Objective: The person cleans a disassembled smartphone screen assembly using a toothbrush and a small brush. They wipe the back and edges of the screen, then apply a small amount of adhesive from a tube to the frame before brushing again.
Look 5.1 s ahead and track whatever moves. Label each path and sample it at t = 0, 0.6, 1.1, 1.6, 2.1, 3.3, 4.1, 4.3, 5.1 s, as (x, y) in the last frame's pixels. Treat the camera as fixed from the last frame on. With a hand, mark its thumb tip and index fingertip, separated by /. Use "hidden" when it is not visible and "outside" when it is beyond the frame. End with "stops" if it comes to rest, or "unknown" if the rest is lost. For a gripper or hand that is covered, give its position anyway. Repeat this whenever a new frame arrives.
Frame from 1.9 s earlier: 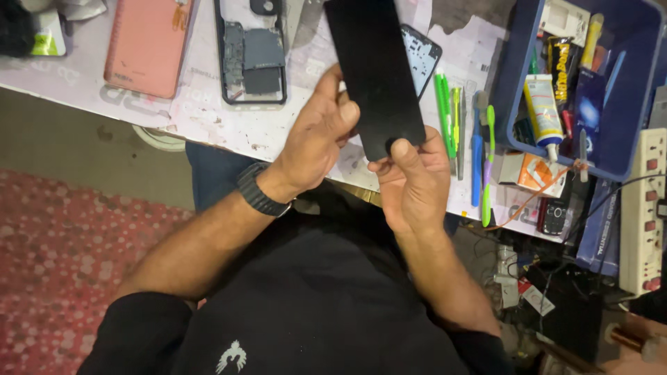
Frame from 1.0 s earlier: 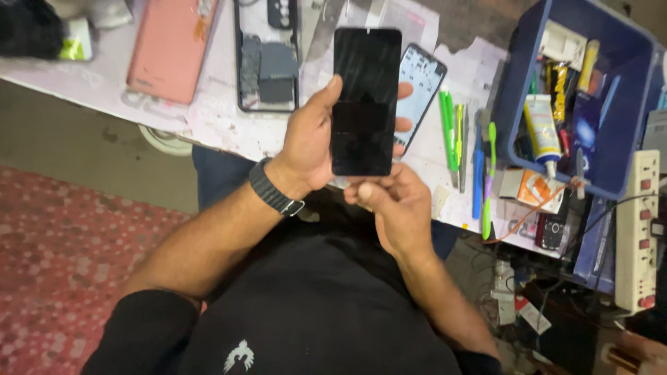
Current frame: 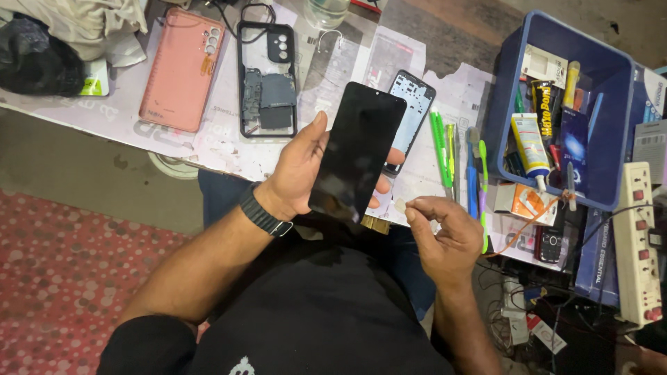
black phone screen assembly: (357, 152) (342, 138) (345, 138) (346, 139) (336, 145) (330, 142) (341, 140) (340, 140) (343, 145)
green and purple toothbrush: (485, 196) (485, 196) (485, 196) (485, 196) (485, 196) (485, 196) (474, 174) (476, 173) (429, 152)
left hand: (321, 108)/(388, 130) (310, 105)/(367, 111) (309, 109)/(367, 116) (311, 113)/(368, 123) (300, 113)/(361, 125) (296, 111)/(356, 117) (305, 108)/(363, 116) (306, 108)/(365, 115) (313, 116)/(367, 126)
right hand: (412, 211)/(419, 202) (403, 202)/(416, 191) (413, 202)/(419, 188) (407, 190)/(405, 183) (428, 188)/(440, 185) (464, 185)/(476, 174) (465, 187)/(483, 166) (465, 191)/(487, 162) (475, 193)/(484, 181)

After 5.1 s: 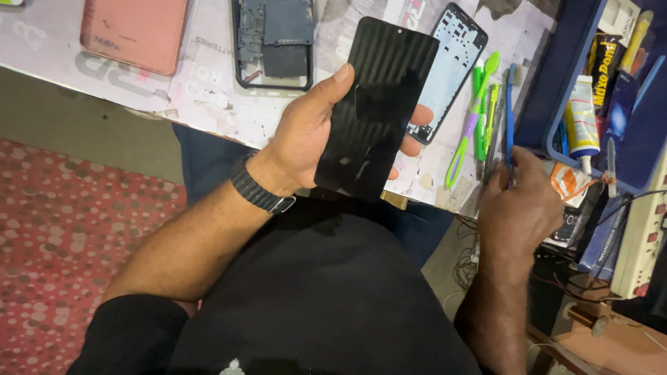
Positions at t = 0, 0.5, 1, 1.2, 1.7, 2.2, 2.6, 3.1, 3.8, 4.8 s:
black phone screen assembly: (376, 108) (377, 112) (375, 116) (371, 119) (379, 113) (382, 121) (383, 125) (388, 139) (384, 139) (381, 126)
blue toothbrush: (510, 125) (505, 128) (505, 127) (510, 130) (473, 168) (432, 182) (422, 192) (466, 185) (458, 207) (417, 212)
left hand: (342, 66)/(409, 84) (356, 86)/(412, 97) (365, 113)/(406, 102) (365, 116)/(404, 109) (372, 122)/(400, 110) (380, 133)/(397, 116) (381, 137)/(406, 122) (379, 139)/(412, 133) (379, 130)/(411, 131) (343, 67)/(413, 96)
right hand: (503, 167)/(516, 154) (502, 161)/(520, 146) (502, 155)/(512, 145) (502, 161)/(516, 140) (474, 193)/(478, 170) (456, 175)/(452, 154) (454, 184)/(455, 161) (414, 208)/(423, 187) (394, 211)/(404, 189) (423, 215)/(427, 195)

